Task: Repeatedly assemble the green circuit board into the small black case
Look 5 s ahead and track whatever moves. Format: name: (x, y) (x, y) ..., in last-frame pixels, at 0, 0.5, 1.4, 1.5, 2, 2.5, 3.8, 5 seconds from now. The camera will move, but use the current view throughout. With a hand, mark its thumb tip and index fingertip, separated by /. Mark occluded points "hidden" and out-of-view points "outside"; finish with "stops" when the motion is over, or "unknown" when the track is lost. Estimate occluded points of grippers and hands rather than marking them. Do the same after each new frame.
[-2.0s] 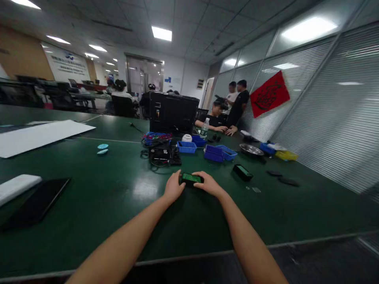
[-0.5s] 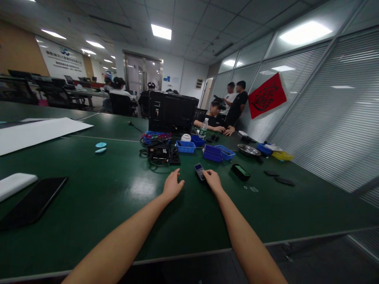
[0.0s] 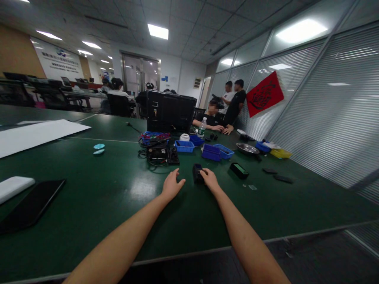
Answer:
small black case: (198, 174) (181, 174) (143, 171) (131, 168) (98, 163) (127, 168) (196, 168) (189, 176)
left hand: (183, 180)/(179, 169) (185, 182)/(176, 167) (145, 177)/(137, 167) (134, 174)/(125, 165) (106, 163)/(90, 162) (128, 170)/(120, 166) (180, 182)/(183, 173) (186, 180)/(186, 171)
right hand: (201, 171)/(200, 170) (188, 175)/(186, 176) (201, 172)/(200, 173) (201, 173)/(200, 173) (201, 173)/(199, 173) (200, 174)/(198, 174) (196, 174)/(201, 166) (195, 173)/(192, 178)

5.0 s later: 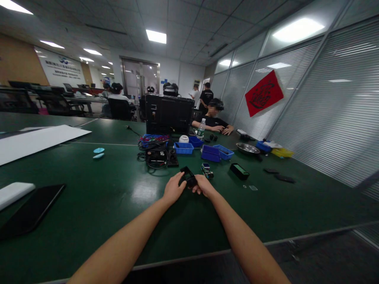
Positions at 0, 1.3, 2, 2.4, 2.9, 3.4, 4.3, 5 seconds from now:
small black case: (188, 177) (186, 183) (186, 183) (186, 183) (188, 188) (187, 184) (187, 185) (197, 173)
green circuit board: (207, 170) (204, 169) (198, 172) (201, 170) (204, 171) (200, 166) (189, 178) (199, 171)
left hand: (185, 182)/(185, 173) (186, 182)/(181, 172) (186, 182)/(181, 172) (186, 182)/(181, 172) (184, 194)/(182, 172) (182, 190)/(180, 178) (181, 189)/(180, 176) (178, 184)/(178, 174)
right hand: (194, 175)/(191, 180) (204, 174)/(208, 172) (201, 173)/(203, 176) (204, 174)/(205, 171) (206, 176)/(208, 171) (202, 171)/(203, 166) (195, 183)/(192, 174) (198, 176)/(203, 172)

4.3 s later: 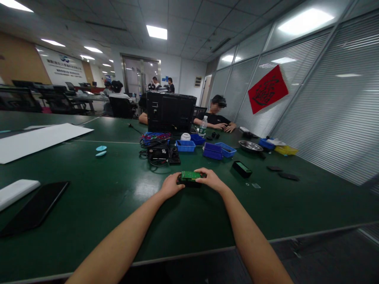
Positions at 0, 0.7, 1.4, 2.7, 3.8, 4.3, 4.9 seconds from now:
small black case: (189, 182) (199, 171) (202, 170) (203, 168) (180, 173) (176, 173) (150, 172)
green circuit board: (191, 176) (201, 169) hidden hidden hidden hidden hidden
left hand: (183, 186)/(182, 174) (180, 181)/(180, 171) (181, 181)/(181, 172) (181, 181)/(181, 172) (185, 179)/(178, 166) (178, 180)/(175, 168) (152, 180)/(145, 169)
right hand: (197, 180)/(194, 172) (200, 174)/(205, 170) (203, 173)/(208, 168) (202, 171)/(207, 166) (187, 174)/(183, 173) (195, 171)/(193, 173) (199, 173)/(196, 173)

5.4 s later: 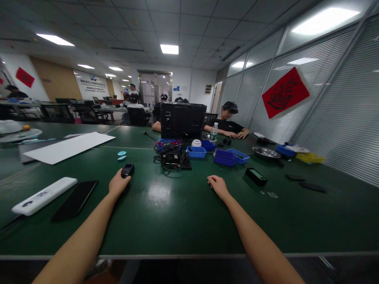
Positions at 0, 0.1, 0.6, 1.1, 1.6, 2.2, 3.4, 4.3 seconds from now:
small black case: (127, 171) (123, 170) (122, 170) (151, 175) (182, 175) (200, 177) (216, 173) (229, 171)
left hand: (130, 175)/(123, 168) (127, 175)/(117, 168) (126, 171)/(117, 170) (152, 177)/(147, 172) (184, 181)/(177, 173) (194, 190)/(192, 172) (191, 189)/(190, 173) (193, 189)/(193, 176)
right hand: (209, 179)/(207, 179) (209, 179)/(207, 179) (209, 179)/(206, 179) (208, 179)/(205, 180) (207, 180)/(205, 180) (197, 179)/(202, 170) (215, 178)/(222, 173) (227, 175)/(234, 172)

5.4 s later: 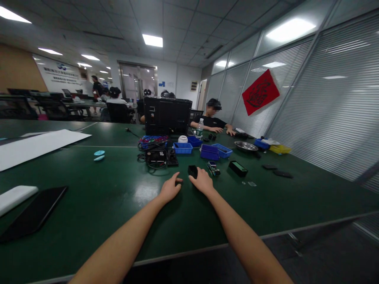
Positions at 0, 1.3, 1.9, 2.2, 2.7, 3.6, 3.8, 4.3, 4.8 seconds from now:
small black case: (193, 172) (190, 177) (190, 177) (184, 180) (187, 184) stops
green circuit board: (214, 168) (204, 168) (197, 170) (192, 173) (195, 170) (188, 175) stops
right hand: (191, 174)/(197, 168) (204, 169)/(210, 171) (199, 176)/(200, 170) (196, 180)/(194, 172) (197, 175)/(197, 168) (193, 180)/(190, 173) stops

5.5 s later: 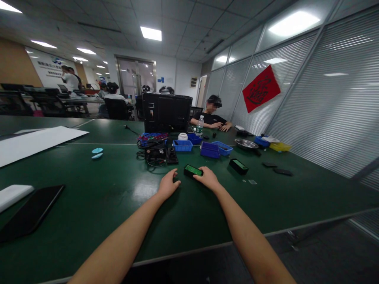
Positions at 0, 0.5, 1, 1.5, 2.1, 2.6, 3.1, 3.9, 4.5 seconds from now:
small black case: (192, 173) (192, 172) (191, 170) (205, 166) (197, 169) (176, 172) (173, 174) (106, 173) (96, 171)
left hand: (179, 182)/(177, 169) (179, 182)/(178, 170) (179, 182)/(178, 171) (179, 181)/(178, 171) (179, 181)/(179, 171) (183, 178)/(171, 165) (176, 180)/(171, 168) (111, 177)/(99, 169) (101, 171)/(90, 170)
right hand: (193, 176)/(197, 171) (193, 172)/(195, 171) (193, 174)/(196, 164) (205, 171)/(209, 167) (198, 169)/(201, 163) (189, 169)/(186, 170) (197, 166)/(194, 169) (211, 166)/(207, 169) (209, 166)/(206, 169)

